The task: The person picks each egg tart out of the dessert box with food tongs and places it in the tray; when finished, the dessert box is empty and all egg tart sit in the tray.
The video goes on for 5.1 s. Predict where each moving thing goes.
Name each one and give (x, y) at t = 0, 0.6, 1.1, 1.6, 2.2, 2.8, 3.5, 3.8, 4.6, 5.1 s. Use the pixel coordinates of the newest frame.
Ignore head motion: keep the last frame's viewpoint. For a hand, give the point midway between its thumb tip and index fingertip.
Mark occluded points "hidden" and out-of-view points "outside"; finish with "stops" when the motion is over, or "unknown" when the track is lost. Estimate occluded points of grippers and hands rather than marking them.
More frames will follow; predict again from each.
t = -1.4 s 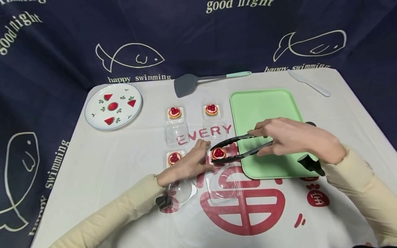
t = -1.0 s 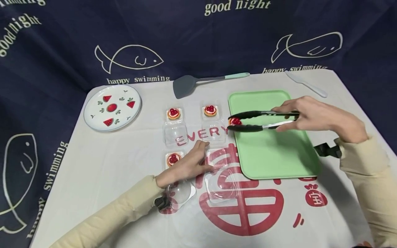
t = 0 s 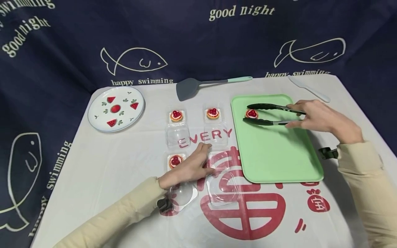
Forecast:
black and steel food tongs: (277, 115) (278, 115) (270, 119) (250, 129) (224, 142) (203, 147) (196, 151) (198, 150) (260, 120) (301, 115)
egg tart with red berries: (176, 161) (176, 161) (176, 161) (176, 161) (176, 161) (176, 161) (176, 161) (176, 162) (230, 121) (273, 111)
left hand: (218, 157) (218, 159) (204, 153) (179, 158) (174, 161) stops
right hand: (291, 116) (293, 117) (283, 122) (264, 130) (236, 143) (211, 147) (208, 155) (210, 154) (274, 122) (316, 118)

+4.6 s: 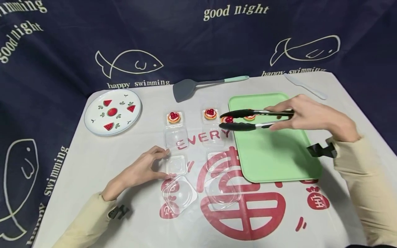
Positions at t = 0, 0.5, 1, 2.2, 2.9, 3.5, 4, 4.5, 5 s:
black and steel food tongs: (258, 119) (298, 113) (298, 116) (282, 113) (248, 109) (238, 106) (232, 106) (232, 108) (260, 114)
egg tart with red berries: (228, 121) (271, 109) (272, 113) stops
egg tart with red berries: (210, 114) (210, 114) (210, 114) (210, 114) (210, 114) (210, 114) (210, 114) (209, 114) (232, 115)
left hand: (173, 164) (173, 165) (173, 165) (199, 108) (209, 111) (209, 112) (209, 120) (209, 120) (209, 112)
right hand: (271, 121) (314, 115) (314, 119) (298, 115) (260, 110) (249, 105) (243, 105) (243, 109) (273, 116)

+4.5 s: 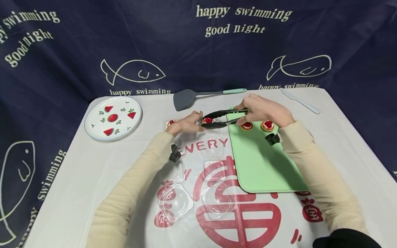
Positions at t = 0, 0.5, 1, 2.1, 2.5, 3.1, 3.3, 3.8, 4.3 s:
black and steel food tongs: (230, 117) (256, 124) (281, 146) (281, 143) (268, 134) (233, 118) (221, 117) (198, 115) (191, 114)
egg tart with red berries: (208, 122) (230, 124) (253, 145) stops
right hand: (240, 119) (269, 126) (296, 149) (295, 145) (283, 137) (246, 119) (234, 118) (208, 115) (202, 116)

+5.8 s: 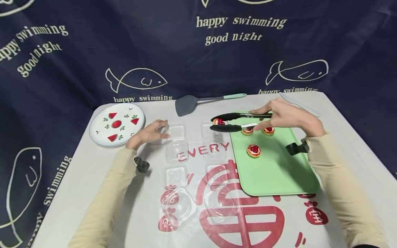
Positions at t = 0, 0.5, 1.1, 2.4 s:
black and steel food tongs: (242, 121) (288, 135) (302, 150) (343, 144)
egg tart with red berries: (219, 123) (261, 133) (274, 147) (275, 148)
right hand: (256, 122) (303, 138) (319, 152) (352, 148)

